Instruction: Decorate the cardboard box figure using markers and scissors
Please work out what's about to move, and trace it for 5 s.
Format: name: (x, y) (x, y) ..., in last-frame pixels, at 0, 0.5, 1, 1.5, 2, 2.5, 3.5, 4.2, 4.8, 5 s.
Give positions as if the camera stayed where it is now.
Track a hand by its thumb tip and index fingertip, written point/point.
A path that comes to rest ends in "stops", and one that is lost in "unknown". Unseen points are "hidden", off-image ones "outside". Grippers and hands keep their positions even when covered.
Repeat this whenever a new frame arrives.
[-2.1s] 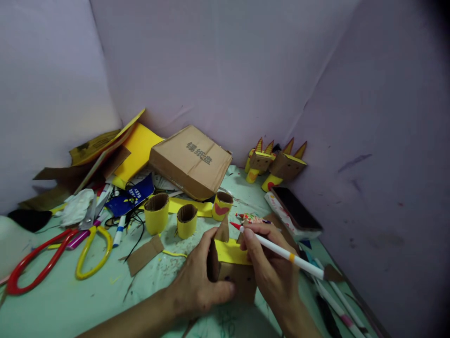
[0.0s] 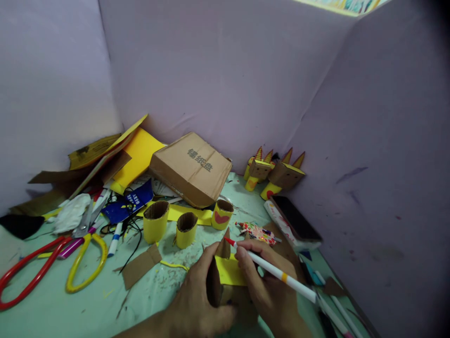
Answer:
white marker with red tip: (272, 269) (272, 269) (268, 270) (263, 271) (263, 270) (266, 268) (278, 267) (275, 266) (282, 259) (281, 257)
right hand: (241, 249)/(234, 250) (240, 248)/(232, 251) (236, 253)/(230, 260) (233, 258)/(228, 263) (233, 256)/(228, 262) (235, 253)/(229, 260) (246, 243)/(241, 239) (245, 243)/(240, 241) (251, 239)/(244, 241) (249, 238)/(243, 239)

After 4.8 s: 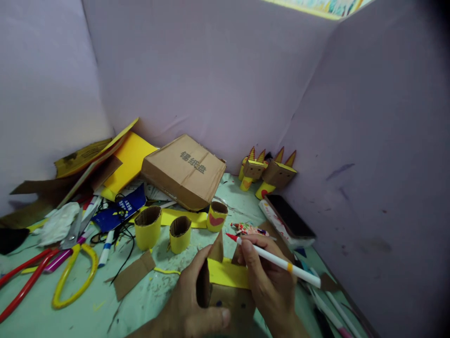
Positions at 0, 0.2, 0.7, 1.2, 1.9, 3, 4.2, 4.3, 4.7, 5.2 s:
white marker with red tip: (275, 260) (274, 257) (272, 259) (271, 260) (277, 263) (272, 264) (275, 266) (276, 268) (271, 270) (273, 261)

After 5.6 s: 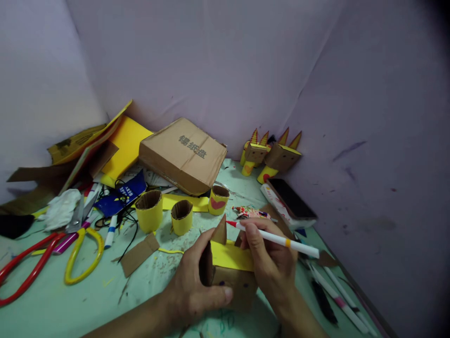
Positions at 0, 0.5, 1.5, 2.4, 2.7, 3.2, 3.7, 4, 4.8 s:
right hand: (246, 225)/(238, 228) (247, 225)/(239, 232) (249, 225)/(240, 233) (247, 226)/(240, 240) (244, 225)/(236, 236) (244, 226)/(237, 239) (244, 228)/(238, 243) (246, 228)/(238, 237) (245, 227)/(237, 233)

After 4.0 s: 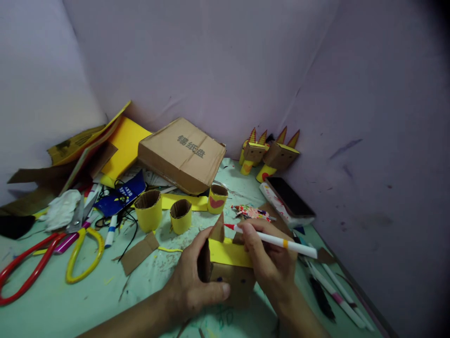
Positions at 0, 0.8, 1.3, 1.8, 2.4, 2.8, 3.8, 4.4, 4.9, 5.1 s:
white marker with red tip: (272, 239) (268, 238) (265, 238) (263, 237) (267, 239) (269, 229) (263, 235) (268, 239) (264, 240) (263, 239)
right hand: (244, 225)/(236, 234) (242, 225)/(235, 231) (241, 227)/(236, 241) (239, 228)/(237, 246) (242, 228)/(237, 243) (244, 221)/(245, 223) (241, 226)/(236, 228) (244, 229)/(240, 233) (241, 232)/(238, 240) (241, 234)/(237, 244)

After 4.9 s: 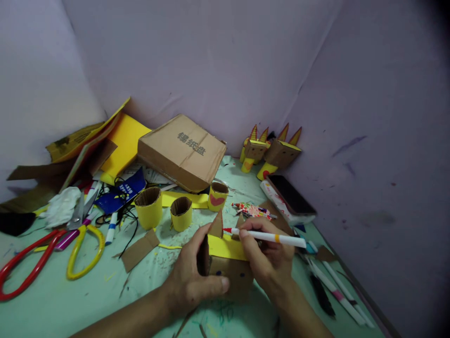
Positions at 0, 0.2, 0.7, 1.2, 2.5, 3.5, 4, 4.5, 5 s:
white marker with red tip: (265, 237) (264, 236) (266, 239) (268, 237) (275, 241) (268, 238) stops

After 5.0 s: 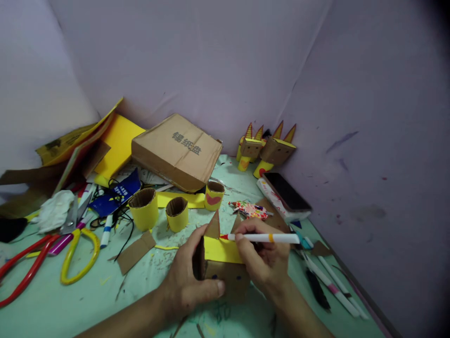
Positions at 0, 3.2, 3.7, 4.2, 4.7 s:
white marker with red tip: (260, 238) (285, 225) (271, 229) (268, 231) (264, 232)
cardboard box head with pointed ears and yellow strip: (224, 265) hidden (221, 268) (223, 278) (222, 278)
right hand: (238, 233)/(234, 243) (261, 214)/(251, 218) (246, 221)/(241, 230) (245, 221)/(241, 228) (240, 222)/(236, 230)

